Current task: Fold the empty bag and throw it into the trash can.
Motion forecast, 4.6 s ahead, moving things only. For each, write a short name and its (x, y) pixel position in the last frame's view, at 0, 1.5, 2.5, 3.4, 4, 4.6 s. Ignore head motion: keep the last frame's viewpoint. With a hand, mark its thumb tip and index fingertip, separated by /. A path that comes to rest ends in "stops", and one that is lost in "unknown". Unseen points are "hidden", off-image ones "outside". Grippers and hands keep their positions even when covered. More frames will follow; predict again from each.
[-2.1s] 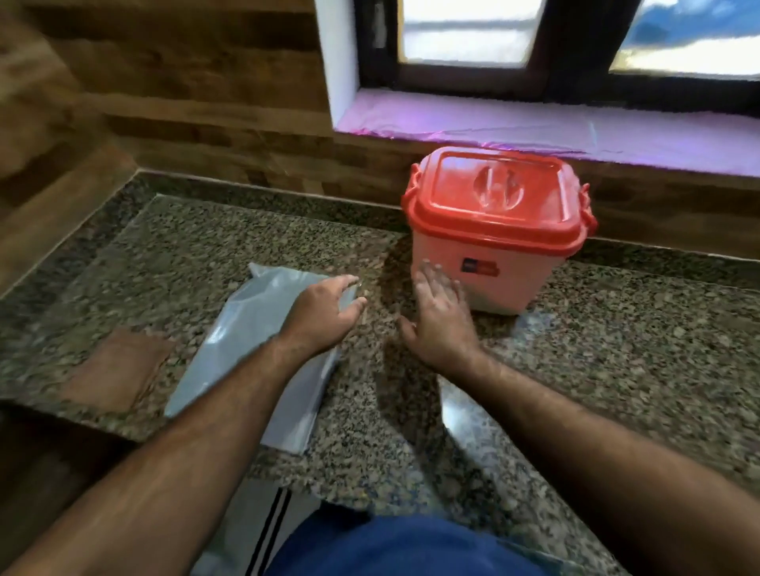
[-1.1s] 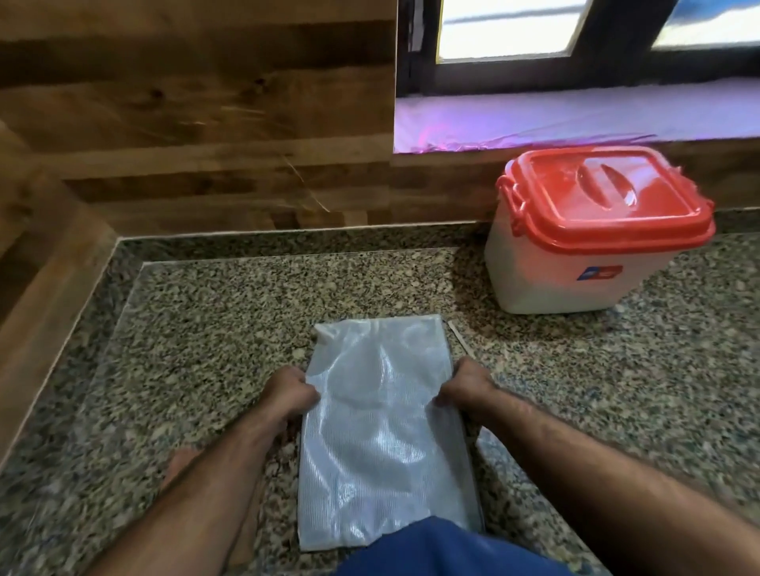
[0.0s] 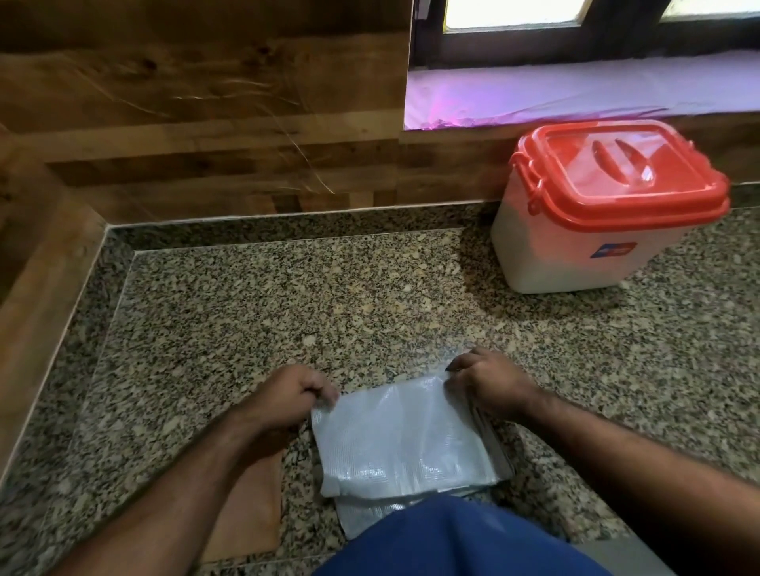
white plastic bag: (406, 442) (415, 339) (443, 382) outside outside outside
left hand: (315, 404)/(334, 405) (365, 332)/(362, 317) (345, 368)/(378, 353) outside outside outside
right hand: (455, 383)/(441, 378) (448, 348)/(438, 307) (464, 359)/(446, 335) (356, 571)/(342, 563) outside outside

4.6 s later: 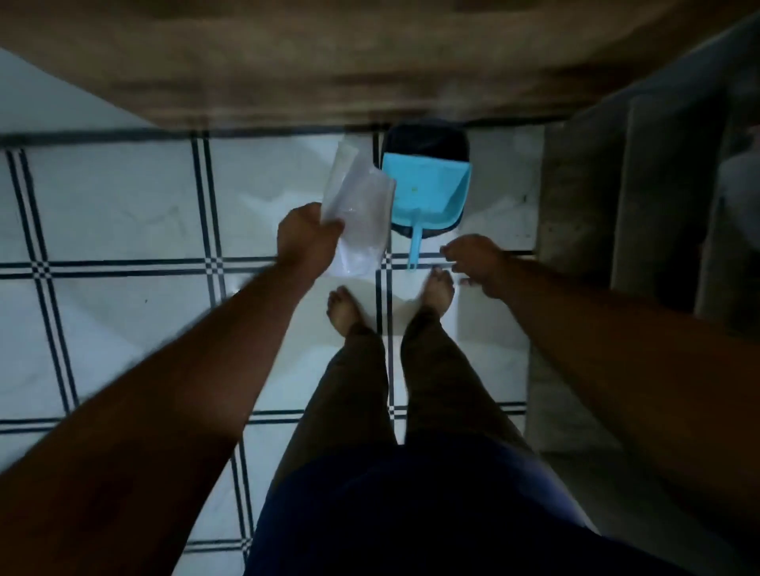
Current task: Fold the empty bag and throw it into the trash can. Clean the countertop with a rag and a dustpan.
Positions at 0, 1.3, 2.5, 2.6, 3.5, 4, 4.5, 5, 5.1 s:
white plastic bag: (359, 214) (440, 166) (476, 228) (476, 228) hidden hidden hidden hidden hidden
blue plastic dustpan: (424, 196) (509, 216) (662, 151) outside outside outside outside outside outside
left hand: (341, 222)/(334, 220) (425, 173)/(420, 170) (539, 171)/(545, 169) (617, 172)/(626, 175) outside outside outside outside outside
right hand: (446, 257)/(449, 261) (484, 262)/(487, 263) (671, 243)/(651, 270) outside/(743, 307) outside outside outside outside outside

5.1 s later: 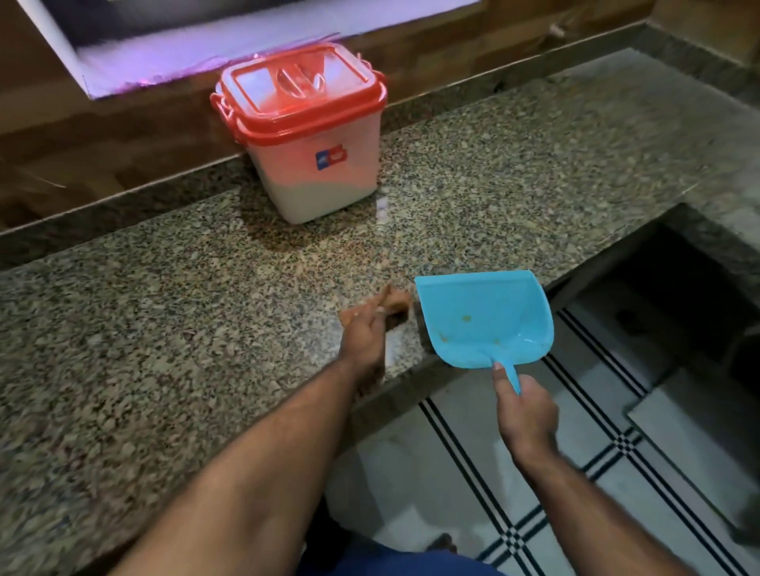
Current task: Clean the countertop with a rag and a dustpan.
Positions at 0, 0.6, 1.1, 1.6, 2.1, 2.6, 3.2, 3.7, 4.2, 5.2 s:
orange rag: (380, 306) (314, 325) (176, 403) (290, 361) (203, 260) (422, 316) (437, 312) (469, 313) (482, 311) (535, 277)
blue plastic dustpan: (484, 321) (465, 423) (438, 416) (424, 399) (429, 385) (436, 384) (454, 388) (472, 385) (491, 382) (525, 343)
left hand: (383, 302)/(392, 290) (300, 327)/(320, 323) (183, 409)/(186, 401) (305, 364)/(316, 353) (211, 264)/(222, 268) (409, 292)/(419, 307) (412, 292)/(421, 296) (448, 296)/(459, 296) (463, 306)/(468, 309) (533, 289)/(528, 284)
right hand: (501, 363)/(502, 398) (505, 456)/(526, 487) (471, 438)/(489, 466) (444, 413)/(466, 446) (444, 401)/(457, 434) (444, 401)/(462, 436) (472, 409)/(489, 443) (496, 407)/(515, 434) (519, 397)/(536, 423) (533, 351)/(550, 372)

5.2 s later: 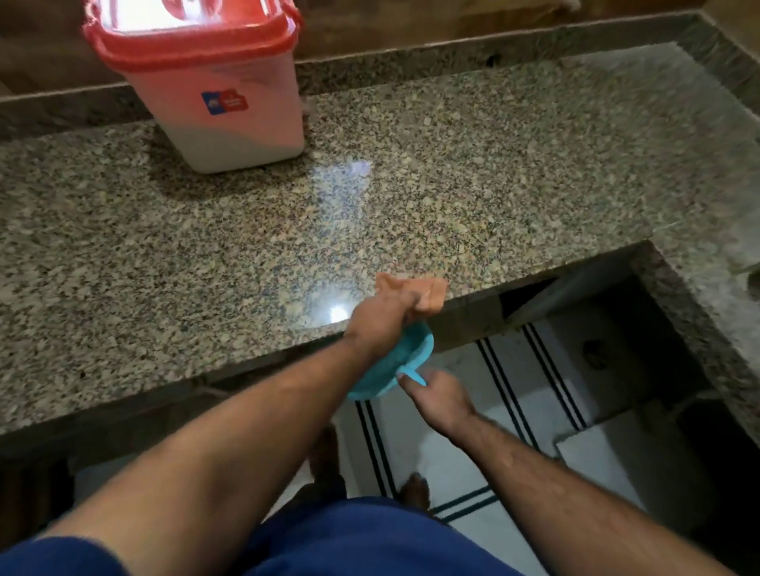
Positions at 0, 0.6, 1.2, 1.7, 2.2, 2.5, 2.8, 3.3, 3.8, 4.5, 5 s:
orange rag: (413, 292) (362, 319) (338, 381) outside outside outside outside outside outside outside outside
blue plastic dustpan: (398, 360) (377, 353) (360, 397) outside outside outside outside outside outside stops
left hand: (416, 304)/(420, 297) (342, 321)/(351, 311) (309, 371)/(329, 360) outside outside outside outside outside outside outside outside
right hand: (402, 370)/(414, 396) (396, 369)/(410, 388) (386, 427)/(409, 442) outside outside outside outside outside outside outside outside

